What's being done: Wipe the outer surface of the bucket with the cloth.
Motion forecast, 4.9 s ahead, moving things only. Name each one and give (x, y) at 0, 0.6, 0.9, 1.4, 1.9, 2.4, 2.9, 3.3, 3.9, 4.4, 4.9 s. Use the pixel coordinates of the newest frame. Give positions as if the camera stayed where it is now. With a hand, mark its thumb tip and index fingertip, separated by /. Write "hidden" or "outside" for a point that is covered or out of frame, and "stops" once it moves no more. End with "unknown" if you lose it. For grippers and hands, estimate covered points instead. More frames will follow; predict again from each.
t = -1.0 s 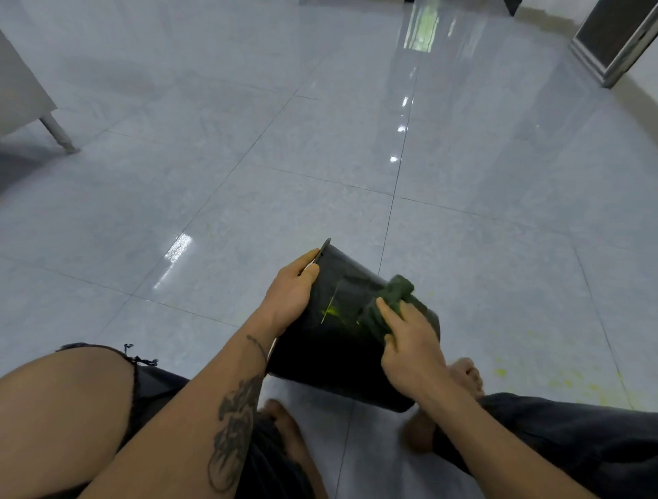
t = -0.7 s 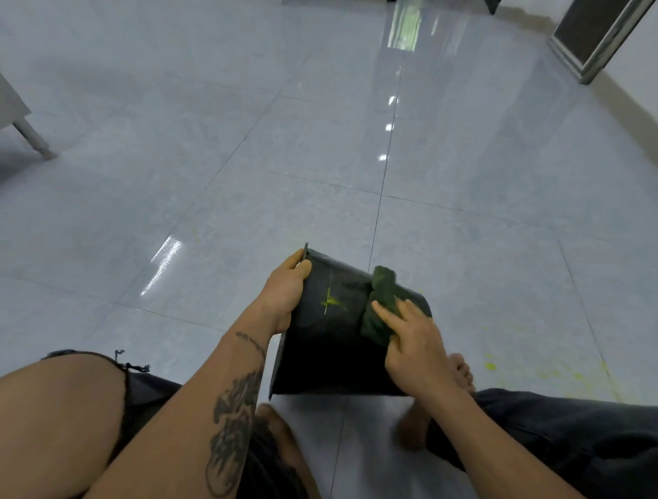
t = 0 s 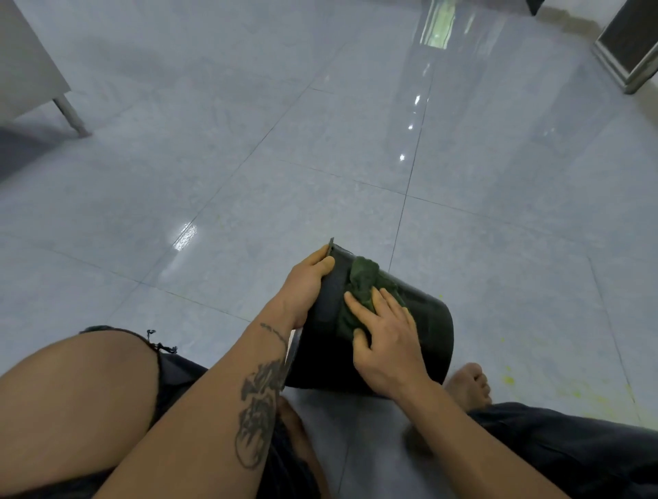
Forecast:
black plastic bucket: (366, 325) (368, 323) (370, 320) (374, 318) (370, 322) (361, 359) (362, 359) (366, 349) (373, 330) (372, 320) (378, 314)
dark green cloth: (365, 296) (368, 309) (394, 288) (364, 305) (434, 290) (399, 306) (375, 304) (430, 321) (433, 319) (382, 298) (381, 297)
left hand: (330, 261)/(334, 250) (330, 258)/(332, 248) (330, 265)/(329, 249) (328, 264)/(336, 252) (328, 268)/(329, 250) (344, 270)/(357, 262) (344, 264)/(353, 260) (343, 283)/(353, 287) (343, 267)/(346, 278) (329, 274)/(328, 254) (330, 283)/(349, 276)
right hand: (359, 330)/(348, 290) (364, 362)/(345, 315) (394, 308)/(386, 277) (369, 354)/(348, 306) (425, 310)/(414, 299) (399, 315)/(386, 300) (383, 346)/(360, 308) (437, 333)/(429, 304) (427, 339)/(427, 303) (372, 349)/(366, 289) (377, 346)/(360, 293)

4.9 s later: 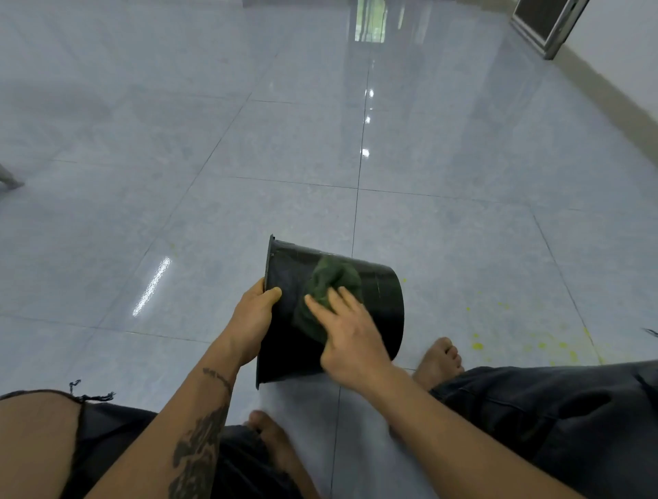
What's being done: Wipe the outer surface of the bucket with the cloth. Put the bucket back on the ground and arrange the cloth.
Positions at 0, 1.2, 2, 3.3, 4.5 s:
black plastic bucket: (329, 312) (311, 313) (230, 271) (224, 265) (224, 265)
dark green cloth: (329, 294) (368, 312) (360, 315) (285, 346) (283, 299)
left hand: (278, 291)/(294, 280) (290, 288)/(296, 276) (264, 310)/(273, 303) (290, 289)/(291, 297) (262, 306)/(266, 296)
right hand: (331, 343)/(310, 295) (379, 320)/(359, 304) (377, 318)/(357, 288) (307, 319)/(302, 310) (304, 299)/(285, 270)

